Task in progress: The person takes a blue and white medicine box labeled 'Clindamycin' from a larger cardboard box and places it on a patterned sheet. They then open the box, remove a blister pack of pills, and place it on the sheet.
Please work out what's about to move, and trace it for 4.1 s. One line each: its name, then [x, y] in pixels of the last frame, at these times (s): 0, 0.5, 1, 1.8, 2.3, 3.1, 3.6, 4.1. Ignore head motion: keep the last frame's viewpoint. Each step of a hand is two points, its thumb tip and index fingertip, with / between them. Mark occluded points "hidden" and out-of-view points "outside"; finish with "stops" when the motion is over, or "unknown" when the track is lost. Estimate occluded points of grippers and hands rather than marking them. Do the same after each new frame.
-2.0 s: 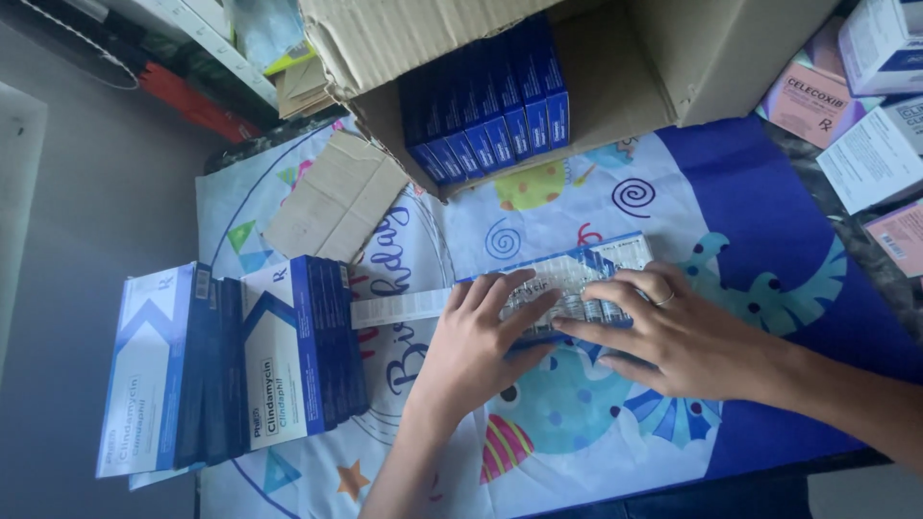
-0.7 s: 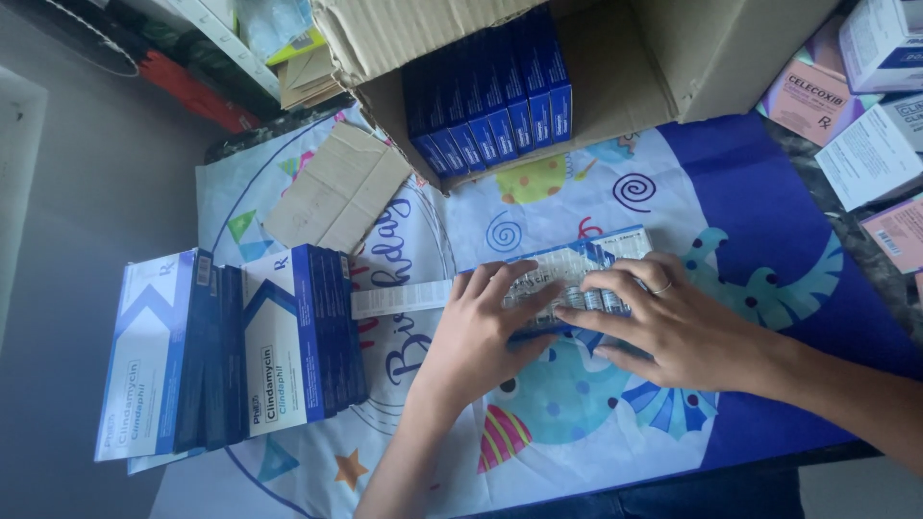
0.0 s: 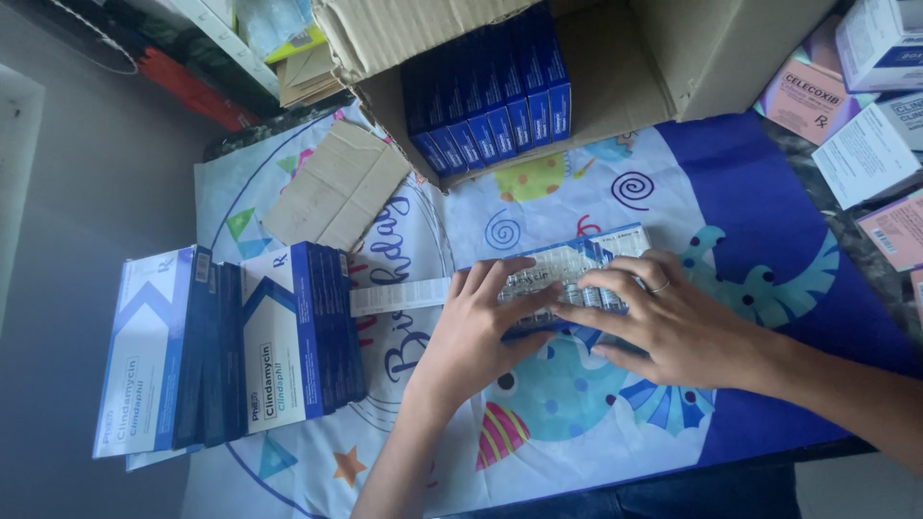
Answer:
right hand: [599, 361]/[558, 313] [602, 358]/[565, 312] [600, 360]/[557, 313] [603, 360]/[564, 307] [597, 357]/[583, 296] [597, 357]/[572, 288] [598, 353]/[580, 287] [598, 350]/[591, 294]

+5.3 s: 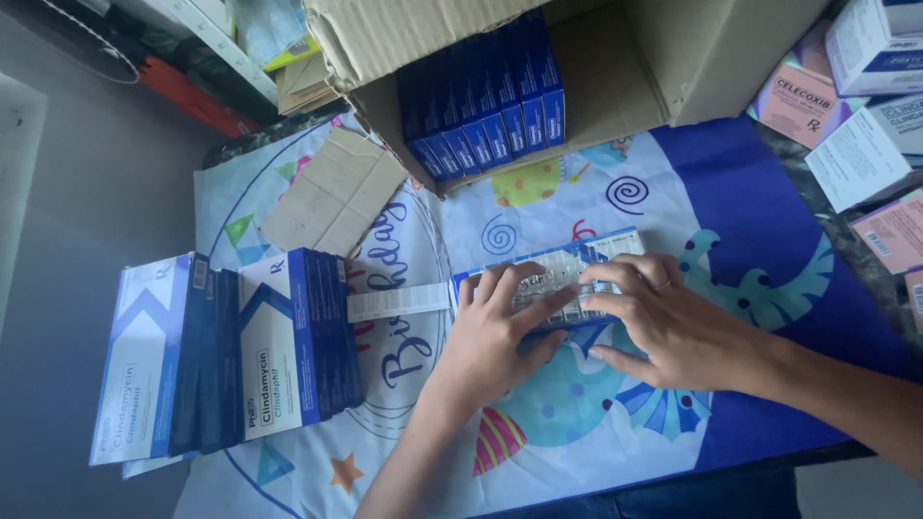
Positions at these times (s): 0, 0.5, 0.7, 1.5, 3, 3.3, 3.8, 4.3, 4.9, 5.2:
left hand: [561, 340]/[574, 292] [559, 342]/[568, 299] [559, 342]/[568, 298] [557, 343]/[564, 300] [534, 346]/[537, 287] [551, 339]/[550, 292] [552, 339]/[552, 303] stops
right hand: [600, 357]/[590, 299] [598, 358]/[578, 299] [597, 358]/[576, 302] [596, 358]/[573, 312] [606, 355]/[581, 314] [604, 351]/[567, 324] [623, 337]/[571, 326] stops

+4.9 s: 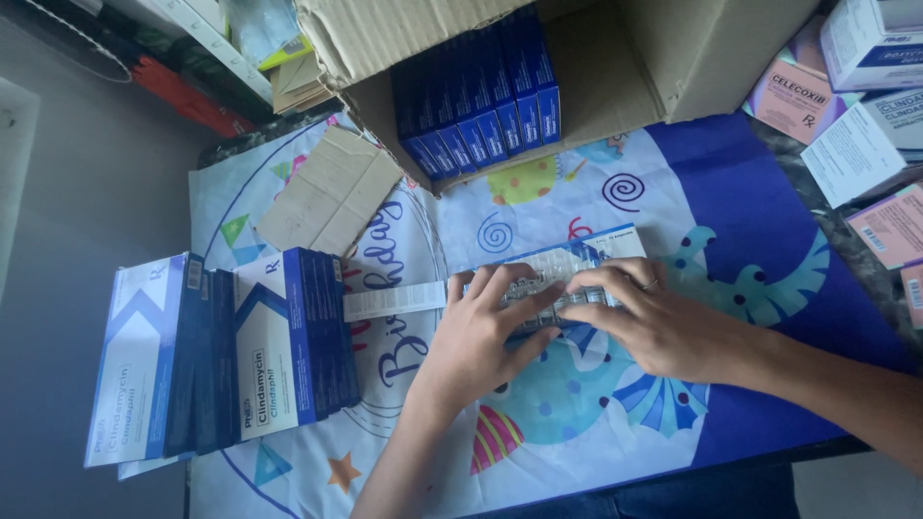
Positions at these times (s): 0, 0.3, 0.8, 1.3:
right hand: [621, 330]/[562, 313] [619, 327]/[567, 317] [615, 332]/[569, 322] [597, 338]/[584, 282]

